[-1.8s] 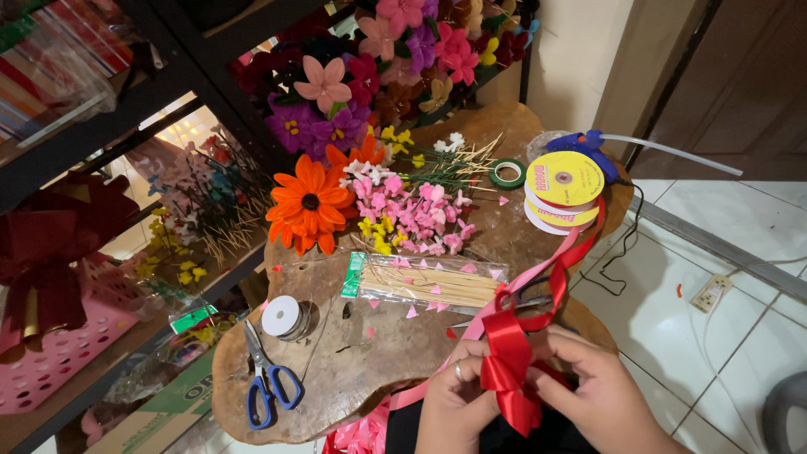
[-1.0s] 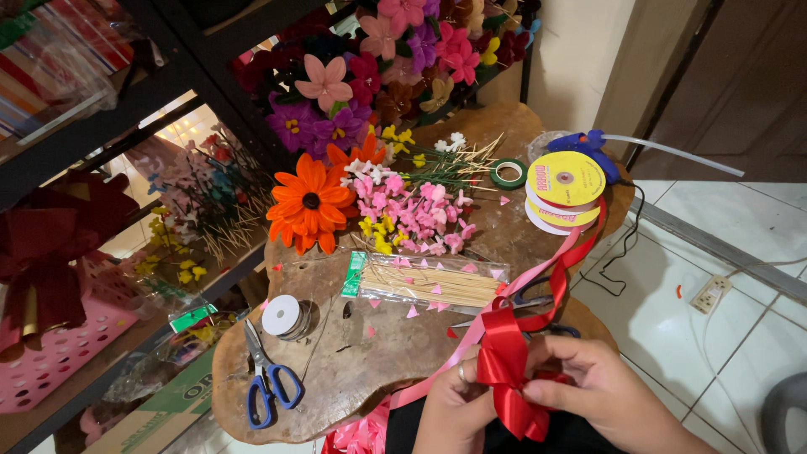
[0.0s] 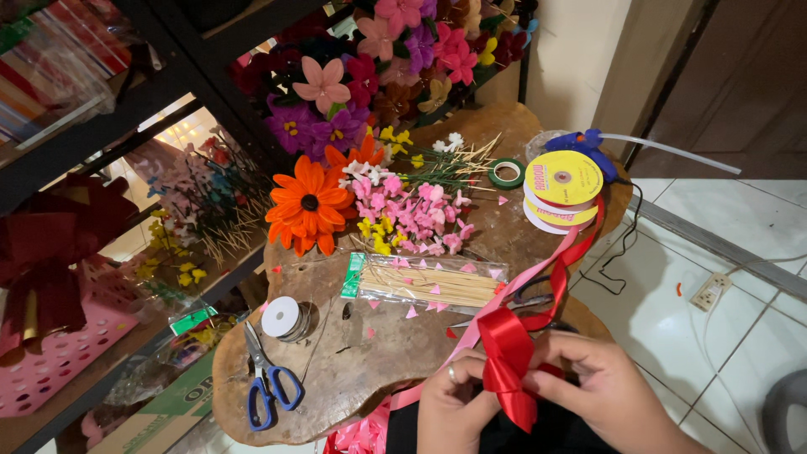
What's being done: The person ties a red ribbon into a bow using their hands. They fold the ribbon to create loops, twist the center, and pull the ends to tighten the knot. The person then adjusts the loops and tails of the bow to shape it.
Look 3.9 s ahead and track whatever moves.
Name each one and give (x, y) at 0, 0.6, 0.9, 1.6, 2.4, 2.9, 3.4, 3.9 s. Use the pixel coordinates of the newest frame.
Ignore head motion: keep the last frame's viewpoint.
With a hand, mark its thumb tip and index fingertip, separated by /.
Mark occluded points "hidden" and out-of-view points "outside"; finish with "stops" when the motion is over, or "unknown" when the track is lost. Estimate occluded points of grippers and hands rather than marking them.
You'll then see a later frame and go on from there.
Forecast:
red satin ribbon bow: (507, 366) (509, 362) (511, 365) (514, 367) (506, 368) (481, 377) (416, 408) (429, 385)
left hand: (512, 384)/(503, 382) (514, 378)/(492, 380) (508, 383)/(488, 371) (513, 377)/(504, 371) (514, 383)/(514, 370) (483, 398)/(492, 385) (420, 432)/(436, 424) (429, 390)/(441, 383)
right hand: (524, 379)/(516, 373) (523, 377)/(516, 367) (527, 381)/(525, 371) (524, 377)/(511, 361) (517, 379)/(503, 367) (528, 375)/(534, 375) (474, 346)/(447, 324) (535, 353)/(542, 349)

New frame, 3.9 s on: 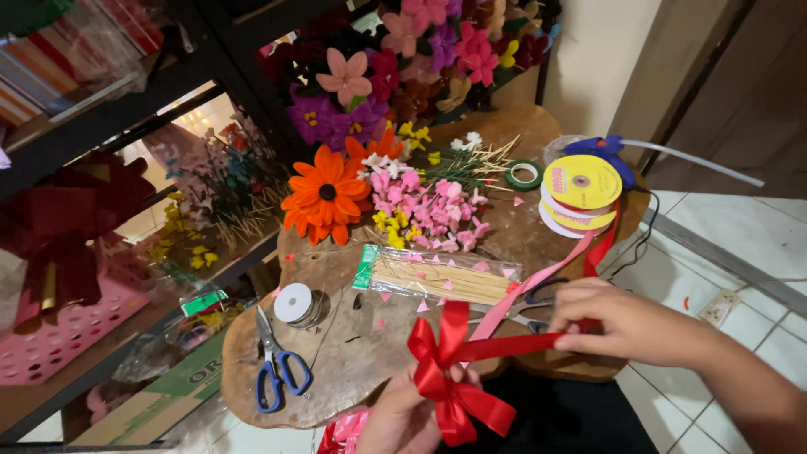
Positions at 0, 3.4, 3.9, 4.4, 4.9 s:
red satin ribbon bow: (444, 376) (454, 428) (233, 434) (400, 382) (138, 332)
right hand: (551, 350)/(558, 347) outside (645, 390)/(634, 383) (614, 325)/(636, 322) (538, 391)/(529, 348)

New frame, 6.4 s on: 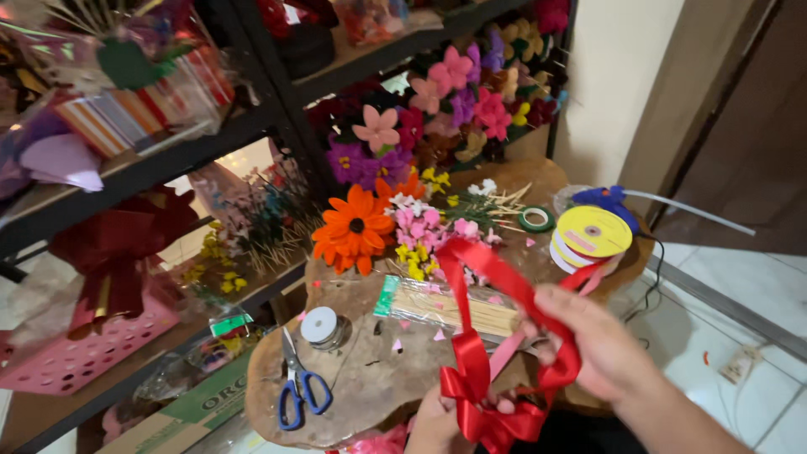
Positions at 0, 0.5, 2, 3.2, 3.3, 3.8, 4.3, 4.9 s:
red satin ribbon bow: (477, 393) (522, 420) (514, 400) (494, 401) (494, 402) (499, 409) (458, 404) (458, 400)
left hand: (475, 407)/(493, 381) outside/(504, 452) (515, 428)/(503, 425) (500, 429)/(490, 438) (500, 429)/(490, 440) (505, 426)/(502, 428) (466, 426)/(469, 412) (468, 413)/(476, 421)
right hand: (537, 298)/(525, 308) (522, 420)/(522, 407) (531, 425)/(526, 420) (519, 430)/(516, 431) (518, 430)/(512, 428) (518, 430)/(512, 430) (564, 359)/(559, 338) (540, 316)/(516, 295)

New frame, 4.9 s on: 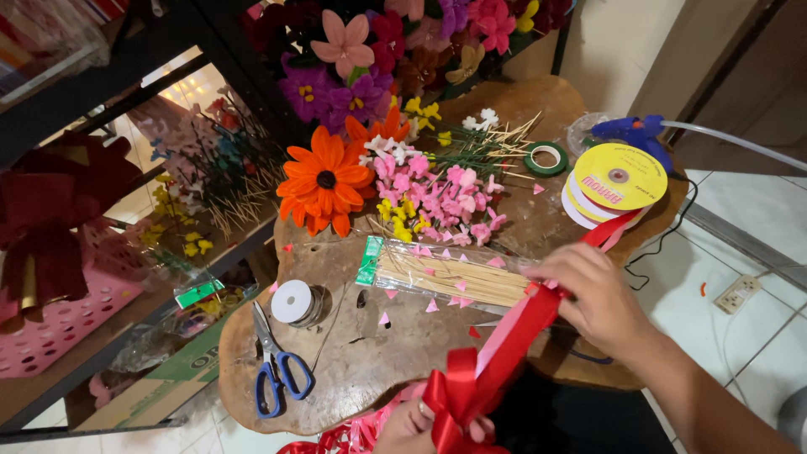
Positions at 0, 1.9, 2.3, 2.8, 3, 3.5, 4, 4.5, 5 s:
red satin ribbon bow: (456, 406) (250, 353) (335, 327) (328, 327) (340, 340) (404, 308) (430, 298) (455, 299) (482, 298)
thin silver wire tie: hidden hidden hidden hidden hidden (505, 280) (528, 301) (557, 327) (467, 326)
left hand: (469, 429)/(479, 435) (263, 382)/(291, 388) (351, 342)/(367, 336) (336, 343)/(350, 328) (350, 353)/(358, 339) (413, 327)/(433, 326) (438, 313)/(463, 315) (474, 322)/(488, 319) (492, 321)/(481, 308)
right hand: (554, 295)/(525, 271) (455, 271)/(450, 283) (409, 271)/(411, 275) (430, 264)/(429, 263) (414, 290)/(414, 280) (522, 283)/(512, 288) (691, 257)/(671, 260) (633, 287)/(611, 295) (567, 311)/(540, 297)

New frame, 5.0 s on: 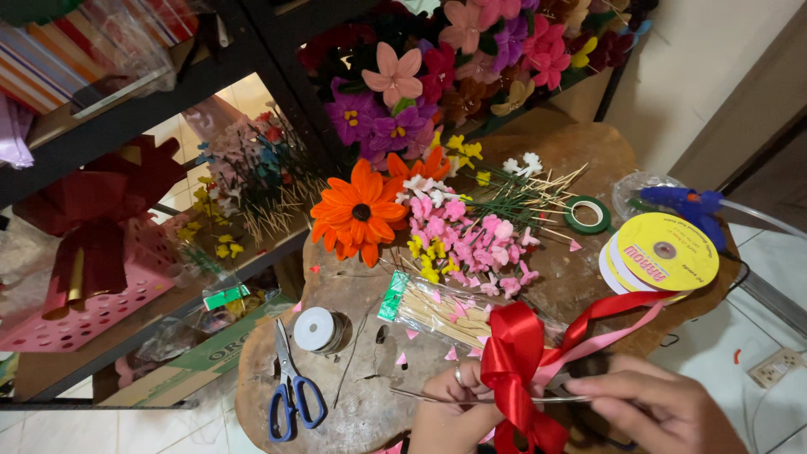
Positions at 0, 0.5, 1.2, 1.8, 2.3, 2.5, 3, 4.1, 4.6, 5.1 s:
red satin ribbon bow: (512, 376) (530, 373) (540, 370) (539, 366) (541, 365) (539, 366) (533, 366) (525, 374) (535, 387) (550, 407)
thin silver wire tie: (492, 400) (488, 398) (492, 410) (494, 409) (496, 409) (490, 409) (478, 390) (463, 384) (453, 377) (483, 378)
left hand: (520, 402)/(509, 388) (521, 397)/(519, 390) (525, 393)/(524, 390) (520, 392)/(520, 388) (535, 389)/(530, 384) (530, 389)/(527, 384) (528, 382)/(520, 381) (522, 390)/(516, 387) (537, 406)/(531, 402) (548, 434)/(562, 409)
right hand: (600, 406)/(573, 385) (549, 402)/(551, 391) (560, 383)/(576, 388) (558, 386)/(567, 387) (557, 381)/(568, 380) (562, 383)/(565, 375) (556, 384)/(555, 382) (544, 402)/(550, 394) (544, 412)/(528, 373) (553, 415)/(523, 390)

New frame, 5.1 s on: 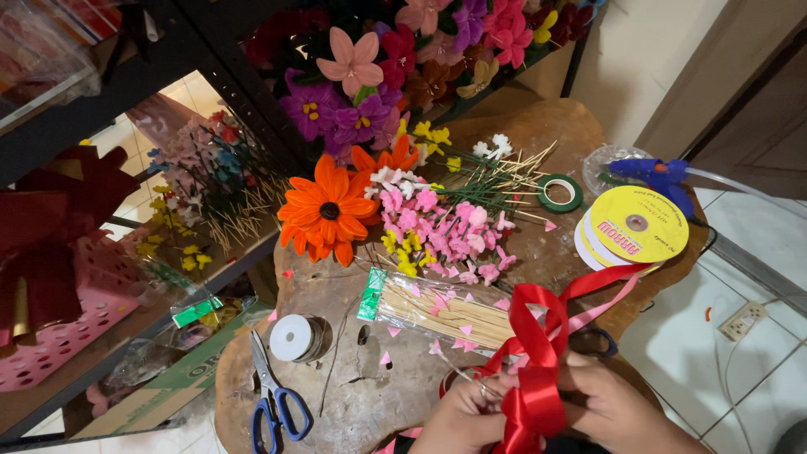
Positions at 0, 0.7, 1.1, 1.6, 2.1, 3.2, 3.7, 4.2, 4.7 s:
red satin ribbon bow: (533, 397) (541, 383) (527, 377) (532, 380) (529, 385) (541, 389) (550, 382) (548, 361) (565, 373)
thin silver wire tie: (464, 375) hidden hidden hidden (564, 407) hidden hidden (590, 359) (620, 378)
left hand: (533, 425)/(545, 398) (540, 419)/(543, 424) (534, 415)/(543, 406) (535, 412)/(545, 416) (534, 421)/(549, 418) (529, 409)/(520, 391) (534, 406)/(524, 387) (511, 394)/(529, 369) (523, 405)/(532, 384)
right hand: (536, 406)/(506, 382) (547, 385)/(524, 368) (552, 417)/(525, 366) (546, 419)/(523, 391) (543, 420)/(531, 402) (551, 411)/(542, 390) (550, 398)/(552, 390) (551, 370)/(543, 350) (568, 392)/(561, 375)

